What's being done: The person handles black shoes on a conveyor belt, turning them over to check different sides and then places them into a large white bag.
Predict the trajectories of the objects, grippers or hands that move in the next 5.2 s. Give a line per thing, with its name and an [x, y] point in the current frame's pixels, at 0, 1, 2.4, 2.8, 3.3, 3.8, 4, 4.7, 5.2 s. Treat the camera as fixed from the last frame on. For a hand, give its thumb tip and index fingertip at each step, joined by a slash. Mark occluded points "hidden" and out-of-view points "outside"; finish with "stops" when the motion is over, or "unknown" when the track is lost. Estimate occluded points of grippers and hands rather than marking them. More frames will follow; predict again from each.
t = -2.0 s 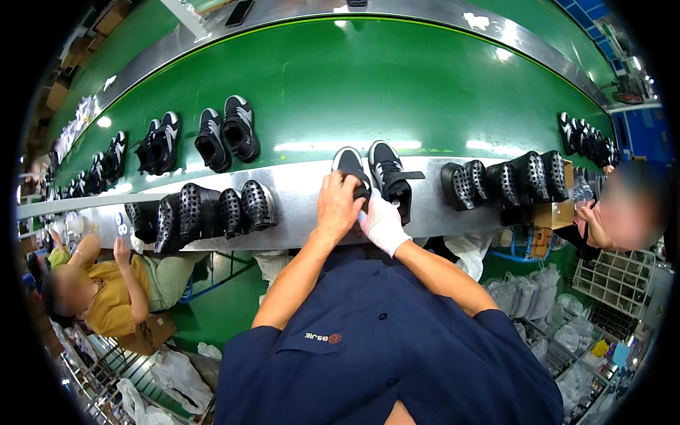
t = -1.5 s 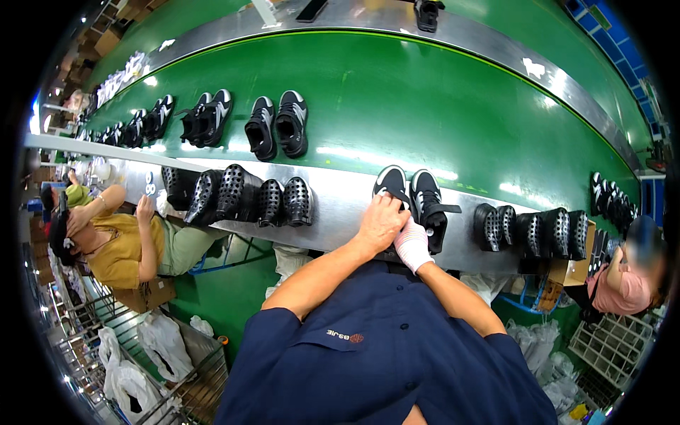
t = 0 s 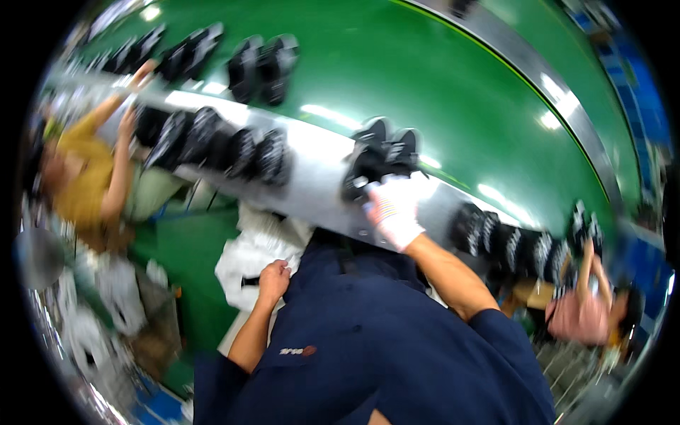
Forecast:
black and grey sneaker: [365, 159] [316, 77] hidden hidden hidden hidden hidden hidden hidden
black and grey sneaker: [399, 161] [347, 86] hidden hidden hidden hidden hidden hidden hidden
left hand: [289, 270]/[286, 265] [335, 325]/[335, 325] [285, 309]/[287, 306] [179, 315]/[181, 313] [115, 327]/[115, 327] [89, 348]/[88, 351] [94, 356]/[95, 362] [107, 364]/[109, 369] [112, 367]/[115, 376]
right hand: [369, 202]/[375, 193] [316, 220]/[325, 212] [169, 300]/[169, 293] [127, 280]/[130, 275] [83, 319]/[86, 318] [90, 356]/[91, 359] [93, 357]/[94, 358] [104, 357]/[109, 367] [97, 353]/[99, 357]

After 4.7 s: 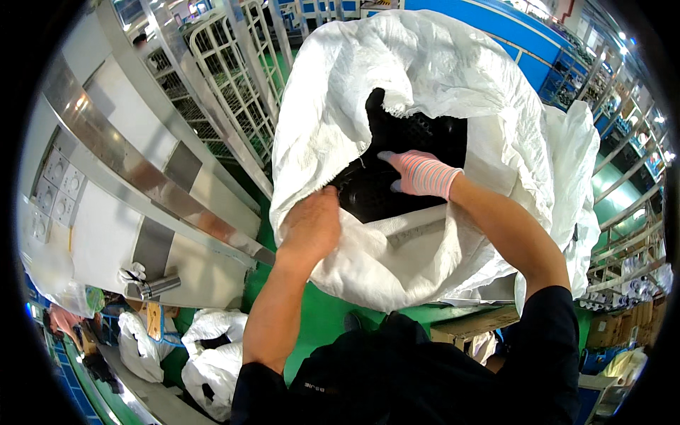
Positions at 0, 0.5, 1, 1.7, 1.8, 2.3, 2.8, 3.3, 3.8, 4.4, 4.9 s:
stack of black perforated shoe inserts: hidden hidden hidden [375, 154] [374, 172] [322, 288] [322, 285] [327, 262] [368, 243] [359, 245] [362, 241]
stack of black perforated shoe inserts: hidden hidden hidden hidden hidden hidden hidden [370, 178] [386, 182] [378, 182] [380, 179]
left hand: [332, 212]/[332, 190] [339, 190]/[328, 161] [338, 184]/[331, 167] [319, 146]/[340, 143] [336, 157]/[350, 140] [343, 252]/[306, 230] [338, 252]/[302, 234] [335, 228]/[307, 207] [365, 208]/[337, 179] [340, 196]/[331, 187] [348, 196]/[351, 196]
right hand: [394, 190]/[381, 156] [419, 190]/[417, 176] [378, 179]/[366, 163] [384, 163]/[368, 162] [391, 177]/[368, 177] [349, 215]/[350, 185] [325, 218]/[324, 197] [379, 145]/[369, 160] [411, 176]/[396, 188] [409, 195]/[402, 171] [384, 195]/[377, 158]

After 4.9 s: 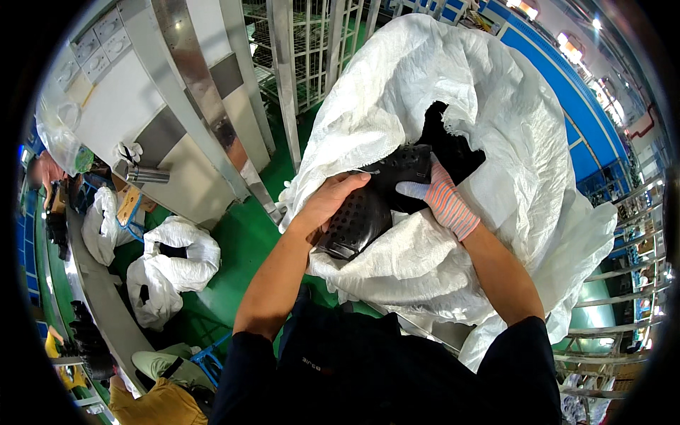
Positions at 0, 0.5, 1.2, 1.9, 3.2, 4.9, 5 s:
stack of black perforated shoe inserts: [356, 221] [371, 178] [375, 193] [375, 194] [370, 195] [342, 218] [342, 215]
stack of black perforated shoe inserts: [402, 173] [446, 153] [434, 164] [428, 173] hidden hidden hidden
left hand: [365, 173]/[367, 175] [342, 124]/[339, 122] [361, 152]/[355, 152] [354, 144]/[342, 137] [378, 136]/[366, 123] [342, 201]/[339, 182] [341, 210]/[339, 184]
right hand: [398, 189]/[409, 154] [444, 174]/[464, 150] [438, 188]/[468, 159] [438, 199]/[461, 159] [408, 204]/[421, 158] [365, 248]/[377, 200] [365, 246]/[380, 196]

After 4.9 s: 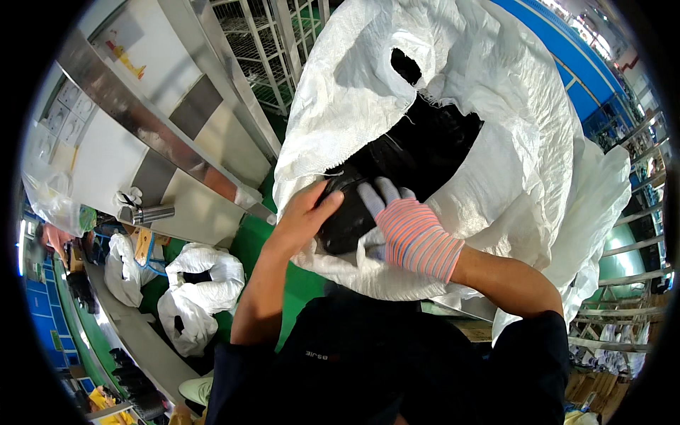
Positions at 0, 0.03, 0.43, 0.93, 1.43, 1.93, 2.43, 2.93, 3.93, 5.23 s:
large white woven bag: [425, 149] [425, 149] [424, 147] [458, 161] [446, 157] [447, 142] stops
stack of black perforated shoe inserts: [344, 216] [344, 213] [344, 205] [364, 229] [388, 258] [362, 253] [355, 206] [388, 123] [418, 162] [386, 227]
stack of black perforated shoe inserts: hidden hidden hidden hidden hidden [461, 220] [484, 194] [503, 170] [467, 206] [433, 246]
left hand: [341, 199]/[335, 180] [341, 208]/[335, 182] [345, 226]/[336, 180] [421, 263]/[464, 224] [379, 249]/[420, 202] [354, 247]/[390, 221] [359, 225]/[391, 185] [385, 123]/[402, 81] [399, 154]/[414, 145] [370, 241]/[378, 212]
right hand: [373, 242]/[375, 190] [373, 239]/[378, 186] [385, 226]/[391, 186] [511, 298]/[525, 262] [475, 269]/[479, 259] [475, 235]/[480, 202] [492, 198]/[487, 159] [508, 203]/[520, 150] [468, 192]/[455, 173] [428, 256]/[444, 217]

